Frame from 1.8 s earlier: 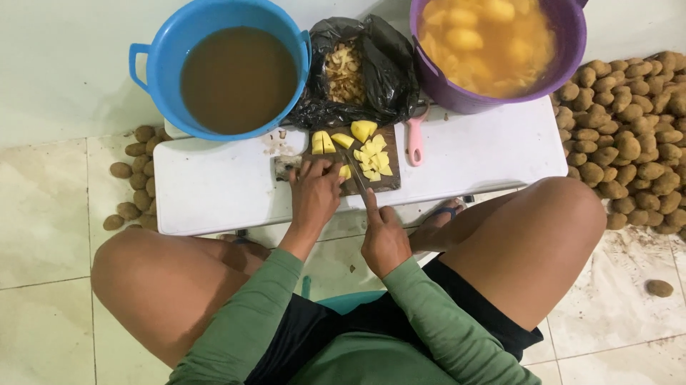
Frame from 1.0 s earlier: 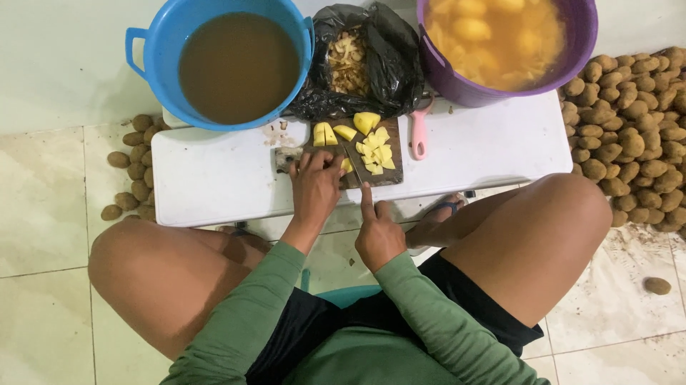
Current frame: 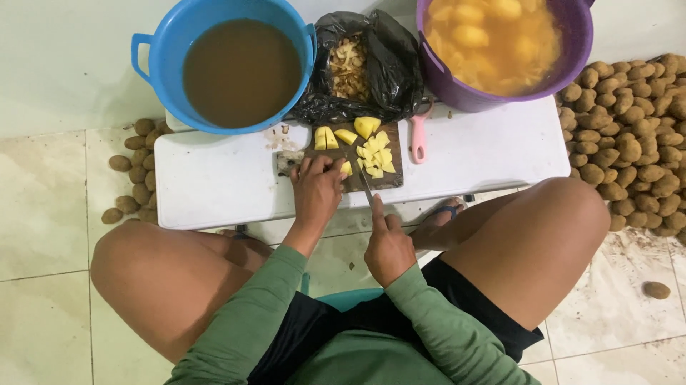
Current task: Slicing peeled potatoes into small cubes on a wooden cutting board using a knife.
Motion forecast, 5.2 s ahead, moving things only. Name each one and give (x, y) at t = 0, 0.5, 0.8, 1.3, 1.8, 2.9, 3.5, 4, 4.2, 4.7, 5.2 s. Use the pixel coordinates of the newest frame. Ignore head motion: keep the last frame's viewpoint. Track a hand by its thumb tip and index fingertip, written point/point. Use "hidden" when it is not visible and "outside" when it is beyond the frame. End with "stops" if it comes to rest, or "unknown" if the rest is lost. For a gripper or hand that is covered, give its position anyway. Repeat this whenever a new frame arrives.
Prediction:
small kitchen knife: (368, 189) (361, 185) (358, 183) (367, 198) (363, 190) (368, 203) (358, 186) (358, 189) (361, 201) (364, 195) (356, 185)
right hand: (380, 235)/(379, 197) (371, 228)/(368, 192) (367, 223)/(365, 188) (382, 242)/(378, 205) (374, 227)/(372, 194) (385, 247)/(381, 211) (370, 230)/(367, 191) (367, 234)/(364, 193) (379, 251)/(373, 208) (378, 235)/(376, 198) (369, 227)/(365, 189)

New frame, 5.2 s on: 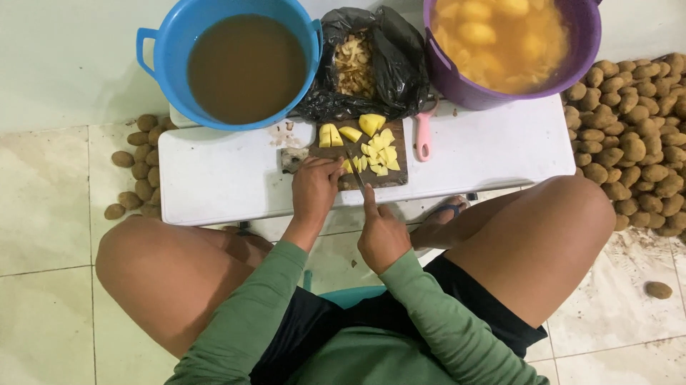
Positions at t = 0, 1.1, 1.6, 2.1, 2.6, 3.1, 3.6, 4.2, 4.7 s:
small kitchen knife: (360, 182) (364, 188) (357, 180) (364, 202) (361, 187) (356, 180) (363, 204) (360, 190) (353, 183)
right hand: (373, 225)/(370, 187) (378, 227)/(374, 192) (365, 226)/(364, 183) (384, 253)/(375, 211) (377, 234)/(373, 191) (367, 224)/(363, 182) (384, 254)/(374, 210) (376, 230)/(371, 193) (363, 227)/(361, 184)

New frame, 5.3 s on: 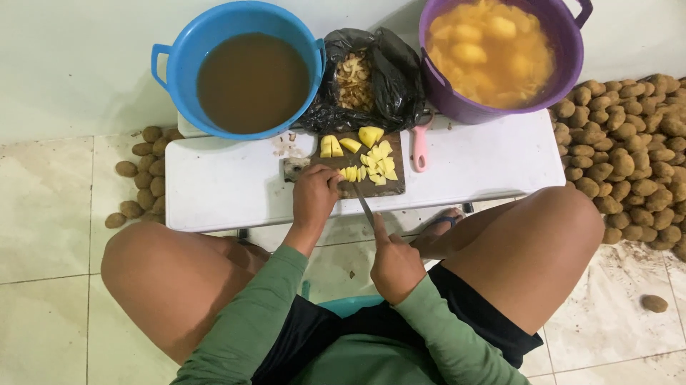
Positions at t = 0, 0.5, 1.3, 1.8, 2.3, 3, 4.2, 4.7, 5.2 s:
small kitchen knife: (368, 210) (357, 197) (364, 213) (355, 196) (358, 211) (356, 201) stops
right hand: (387, 253)/(380, 216) (369, 242)/(367, 200) (382, 258)/(376, 219) (367, 240)/(364, 201) (373, 261)/(368, 217) (369, 244)/(365, 203) (368, 245)/(363, 204) (361, 266)/(364, 214) (363, 255)/(364, 208)

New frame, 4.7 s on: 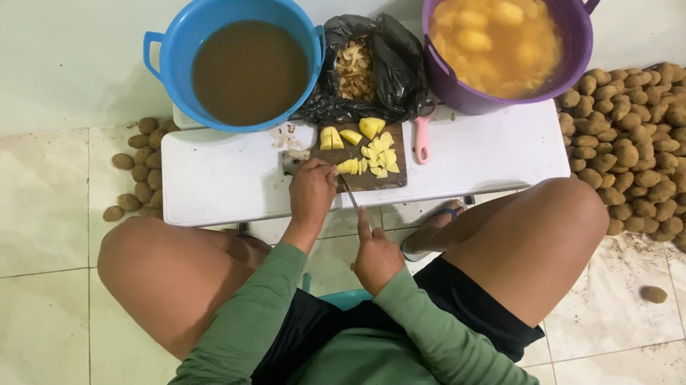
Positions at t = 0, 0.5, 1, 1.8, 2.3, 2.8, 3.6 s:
small kitchen knife: (355, 203) (355, 198) (350, 193) (353, 198) (349, 193) (358, 212) (368, 184)
peeled potato wedge: (347, 167) (349, 168) (349, 168) (348, 167) (349, 166) (348, 166) (369, 168)
right hand: (362, 261)/(365, 208) (364, 250)/(365, 203) (358, 238)/(357, 196) (363, 246)/(363, 202) (357, 237)/(357, 195) (376, 257)/(370, 216) (377, 216)/(377, 183)

